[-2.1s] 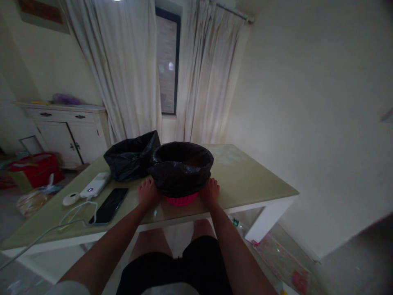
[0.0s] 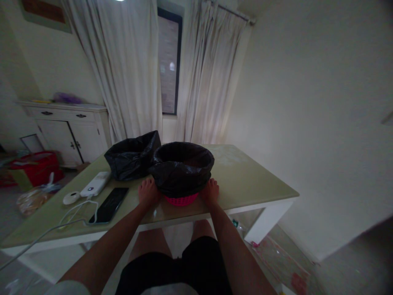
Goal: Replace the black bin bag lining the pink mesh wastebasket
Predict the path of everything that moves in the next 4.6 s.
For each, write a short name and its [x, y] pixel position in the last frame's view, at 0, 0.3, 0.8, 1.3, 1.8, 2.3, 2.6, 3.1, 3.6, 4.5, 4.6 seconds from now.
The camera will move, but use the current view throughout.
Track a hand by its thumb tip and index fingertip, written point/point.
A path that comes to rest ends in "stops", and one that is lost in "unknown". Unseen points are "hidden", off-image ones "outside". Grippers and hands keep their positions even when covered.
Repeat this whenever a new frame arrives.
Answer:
left hand: [157, 186]/[155, 183] [157, 186]/[155, 183] [157, 187]/[155, 183] [157, 186]/[155, 183] [157, 187]/[155, 184] [157, 186]/[155, 184] [157, 186]/[155, 184] [156, 186]/[155, 184] [156, 186]/[158, 189] [152, 182]/[149, 173] [168, 181]/[165, 168]
right hand: [204, 184]/[206, 183] [204, 184]/[205, 182] [204, 184]/[205, 183] [204, 184]/[205, 183] [204, 184]/[205, 183] [203, 184]/[205, 183] [204, 184]/[205, 183] [204, 185]/[205, 183] [203, 184]/[205, 182] [215, 172]/[217, 164] [216, 173]/[213, 166]

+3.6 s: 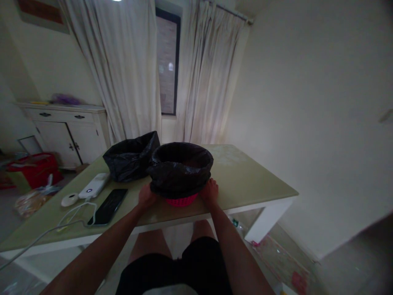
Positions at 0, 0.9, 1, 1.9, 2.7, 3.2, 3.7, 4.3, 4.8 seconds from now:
black bin bag with rubbish: [181, 169] [180, 172] [182, 171] [188, 170] [186, 154] [194, 152] [195, 152] [194, 150] [192, 149]
left hand: [156, 187]/[157, 190] [150, 183]/[148, 175] [166, 182]/[164, 169] [183, 179]/[186, 177] [193, 174]/[197, 171] [168, 175]/[169, 162] [153, 147]/[157, 142] [152, 137]/[146, 129] [166, 118]/[170, 111]
right hand: [203, 184]/[204, 182] [215, 172]/[216, 164] [215, 173]/[212, 167] [204, 146]/[200, 142] [179, 119]/[179, 110] [232, 120]/[230, 114] unknown

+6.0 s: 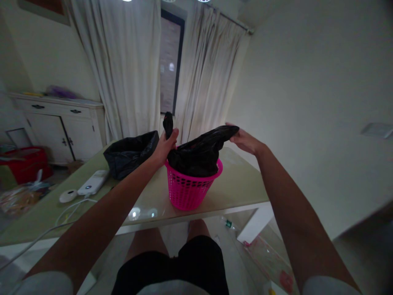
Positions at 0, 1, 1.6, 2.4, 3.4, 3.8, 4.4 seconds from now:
black bin bag with rubbish: [196, 152] [190, 158] [187, 158] [190, 163] [238, 124] [231, 166] [236, 180]
empty black bin bag: [131, 154] [131, 154] [131, 154] [131, 154] [131, 154] [137, 150] [159, 110]
right hand: [225, 141]/[222, 126] [183, 139]/[187, 138] [188, 150]/[187, 141] [205, 159]/[205, 161] [255, 116]/[255, 119] [239, 167]/[234, 159] [220, 148]/[225, 140]

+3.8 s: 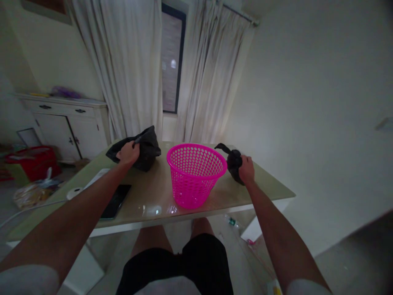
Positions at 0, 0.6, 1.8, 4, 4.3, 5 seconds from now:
black bin bag with rubbish: [235, 165] [241, 179] stops
empty black bin bag: [139, 149] [159, 107] [213, 151] [189, 180] stops
left hand: [138, 144]/[139, 147] [149, 72]/[157, 82] [190, 165]/[190, 153] [159, 179]/[162, 177] [162, 187]/[165, 180] [162, 185]/[162, 181]
right hand: [243, 165]/[238, 157] [223, 146]/[229, 138] unknown

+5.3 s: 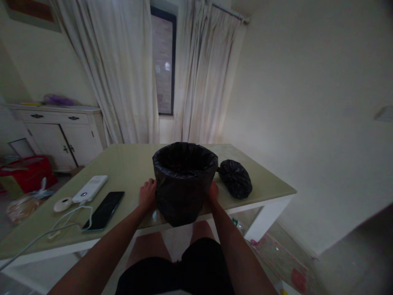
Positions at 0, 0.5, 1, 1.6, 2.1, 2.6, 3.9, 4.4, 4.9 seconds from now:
left hand: [156, 189]/[157, 185] [157, 189]/[157, 185] [157, 189]/[158, 185] [157, 190]/[158, 185] [157, 190]/[158, 186] [157, 189]/[158, 185] [147, 210]/[158, 193] [147, 217]/[162, 190] [143, 217]/[154, 198]

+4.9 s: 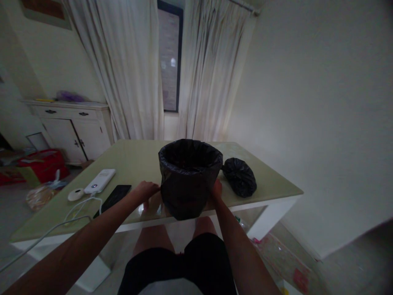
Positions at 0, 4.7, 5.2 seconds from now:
left hand: [149, 210]/[160, 192] [192, 149]/[188, 147] unknown

